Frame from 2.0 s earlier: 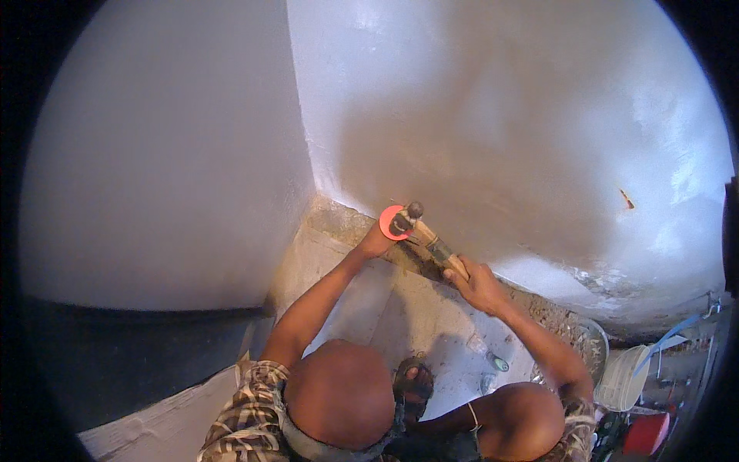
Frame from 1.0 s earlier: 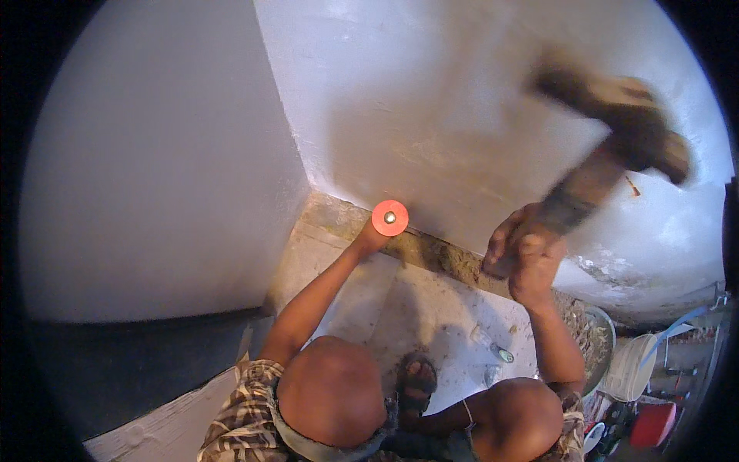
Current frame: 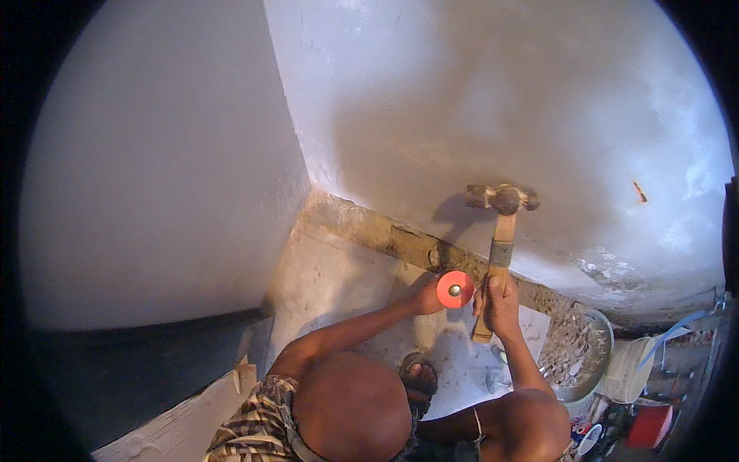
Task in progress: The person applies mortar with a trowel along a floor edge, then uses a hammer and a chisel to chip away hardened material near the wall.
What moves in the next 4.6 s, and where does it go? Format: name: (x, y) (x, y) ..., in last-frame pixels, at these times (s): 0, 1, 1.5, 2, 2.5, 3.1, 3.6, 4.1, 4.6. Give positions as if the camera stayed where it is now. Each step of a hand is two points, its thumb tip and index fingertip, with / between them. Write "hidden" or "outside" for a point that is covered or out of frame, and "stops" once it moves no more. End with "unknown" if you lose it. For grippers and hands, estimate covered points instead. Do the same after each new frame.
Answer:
chisel with orange hand guard: (454, 290) (375, 216) (381, 221) (376, 218) (381, 218) (385, 218) (387, 218) (376, 218) (384, 219)
wooden-handled ball-peen hammer: (503, 240) (502, 255) (462, 216) (621, 155) (430, 222) (426, 236) (428, 221) (645, 137) (487, 185)
left hand: (455, 298)/(459, 276) (388, 223)/(388, 216) (392, 228)/(393, 217) (388, 228)/(387, 215) (394, 222)/(393, 208) (402, 226)/(401, 211) (401, 225)/(400, 211) (386, 229)/(387, 214) (394, 229)/(393, 213)
right hand: (494, 278)/(483, 278) (494, 297)/(488, 294) (475, 262)/(485, 250) (552, 220)/(527, 212) (454, 263)/(460, 250) (447, 270)/(452, 256) (452, 258)/(461, 244) (552, 203)/(514, 196) (484, 240)/(484, 238)

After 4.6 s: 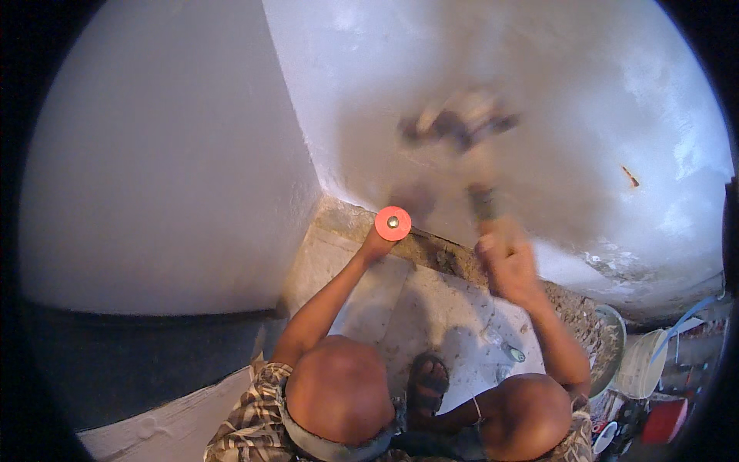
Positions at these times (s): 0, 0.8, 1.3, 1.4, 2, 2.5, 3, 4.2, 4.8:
chisel with orange hand guard: (393, 224) (388, 230) (394, 228) (392, 230) (396, 232) (357, 235) (437, 264) (461, 264) (447, 254)
wooden-handled ball-peen hammer: (480, 185) (608, 138) (449, 224) (518, 172) (455, 296) (393, 352) (393, 355) (403, 354) (395, 341)
left hand: (402, 233)/(401, 218) (397, 237)/(397, 225) (402, 234)/(401, 221) (401, 237)/(401, 225) (406, 248)/(397, 225) (354, 223)/(344, 213) (438, 274)/(446, 250) (462, 270)/(462, 254) (452, 263)/(450, 243)
right hand: (479, 235)/(481, 234) (533, 202)/(511, 191) (458, 261)/(463, 255) (490, 231)/(489, 223) (461, 318)/(455, 322) (404, 377)/(405, 371) (405, 379)/(402, 379) (414, 378)/(409, 376) (415, 373)/(413, 378)

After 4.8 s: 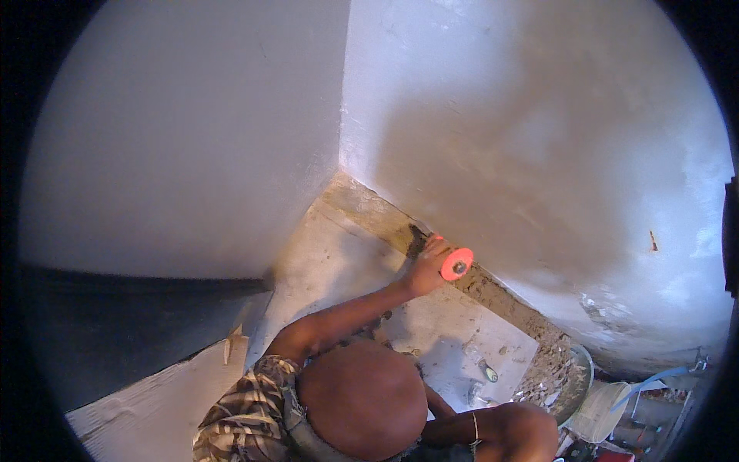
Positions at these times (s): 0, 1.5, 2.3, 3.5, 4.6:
chisel with orange hand guard: (453, 261) (398, 194) (399, 197) (395, 199) (403, 206)
wooden-handled ball-peen hammer: (378, 335) (628, 136) (655, 160) (553, 157) (440, 232)
left hand: (455, 271)/(459, 251) (403, 204)/(406, 196) (406, 208)/(406, 195) (403, 212)/(406, 204) (415, 216)/(418, 207)
right hand: (390, 372)/(386, 376) (540, 218)/(528, 209) (542, 196)/(530, 182) (522, 231)/(523, 216) (453, 265)/(460, 258)

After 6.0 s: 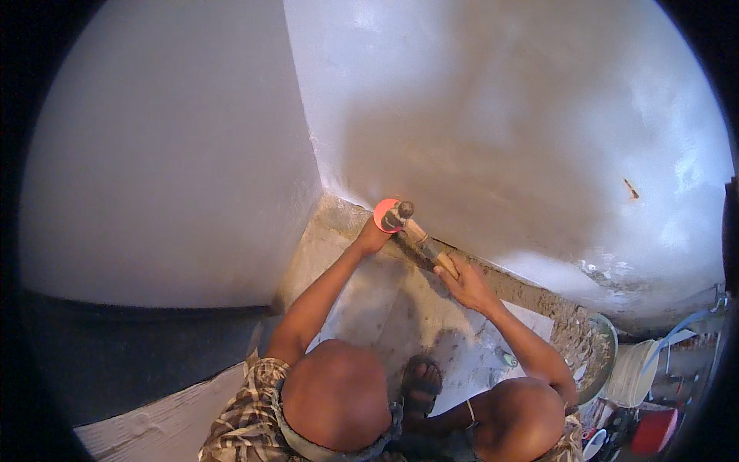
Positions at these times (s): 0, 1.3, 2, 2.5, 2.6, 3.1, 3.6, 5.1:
chisel with orange hand guard: (388, 217) (440, 282) (474, 280) (457, 265) (458, 272) (424, 252) (425, 255) (389, 233)
wooden-handled ball-peen hammer: (423, 241) (405, 362) (399, 358) (405, 360) (402, 361) (398, 362) (399, 361) (431, 245)
left hand: (400, 225)/(399, 207) (441, 287)/(443, 270) (479, 289)/(479, 273) (458, 273)/(458, 257) (458, 276)/(458, 258) (427, 262)/(428, 250) (427, 266)/(427, 255) (402, 240)/(399, 222)
right hand: (438, 270)/(445, 261) (420, 386)/(416, 383) (412, 392)/(412, 384) (412, 386)/(416, 374) (410, 386)/(412, 378) (408, 384)/(409, 384) (408, 383)/(410, 390) (452, 274)/(458, 263)

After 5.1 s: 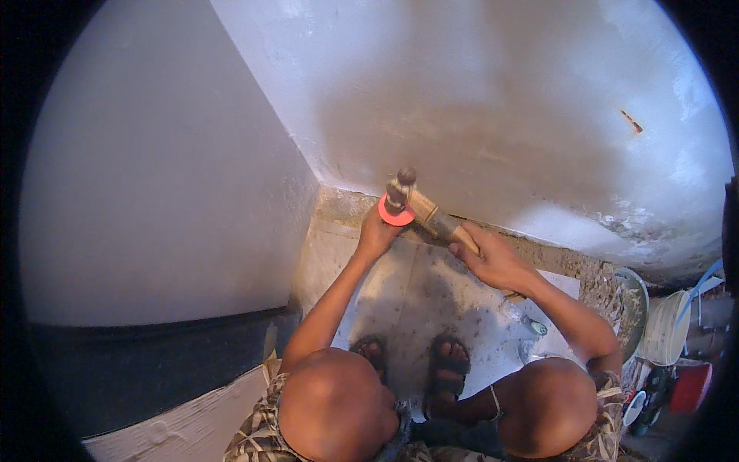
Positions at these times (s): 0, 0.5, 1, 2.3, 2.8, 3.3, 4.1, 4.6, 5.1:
chisel with orange hand guard: (396, 213) (402, 210) (398, 213) (395, 213) (397, 214) (389, 216) (413, 207) (416, 217) (424, 205)
wooden-handled ball-peen hammer: (434, 217) (444, 209) (633, 128) (640, 145) (489, 164) (448, 225) (527, 171) (462, 221) (462, 206)
left hand: (410, 217)/(404, 200) (409, 217)/(405, 201) (405, 219)/(401, 205) (404, 219)/(401, 204) (408, 222)/(405, 205) (403, 221)/(401, 203) (419, 219)/(420, 201) (423, 225)/(422, 208) (434, 216)/(432, 199)
right hand: (460, 244)/(466, 232) (468, 232)/(474, 213) (625, 121)/(590, 121) (657, 150)/(604, 121) (493, 223)/(488, 220) (460, 252)/(459, 248) (528, 216)/(524, 220) (478, 247)/(483, 237) (481, 235)/(488, 225)

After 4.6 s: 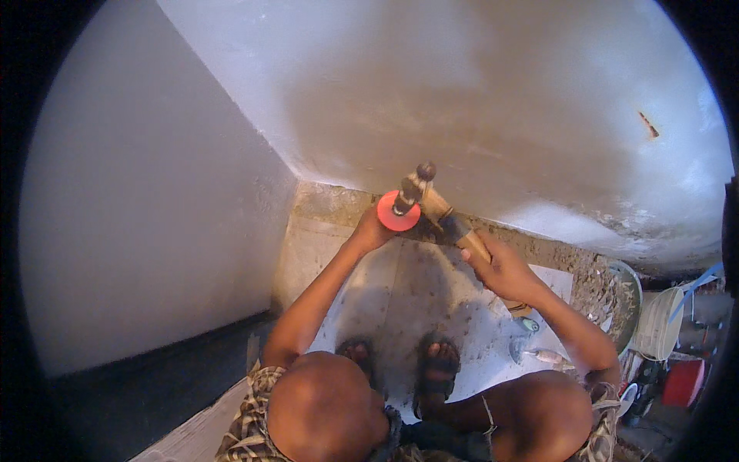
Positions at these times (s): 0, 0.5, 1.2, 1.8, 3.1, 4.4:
chisel with orange hand guard: (398, 213) (407, 200) (397, 228) (355, 192) (385, 208) (447, 243)
wooden-handled ball-peen hammer: (449, 222) (449, 206) (437, 237) (483, 235) (420, 342) (411, 328)
left hand: (406, 221)/(405, 202) (417, 211)/(416, 193) (402, 232)/(404, 215) (375, 202)/(370, 190) (396, 211)/(388, 197) (454, 248)/(453, 229)
right hand: (467, 251)/(472, 239) (471, 238)/(478, 226) (458, 266)/(462, 251) (488, 279)/(483, 281) (438, 367)/(438, 351) (437, 363)/(434, 358)

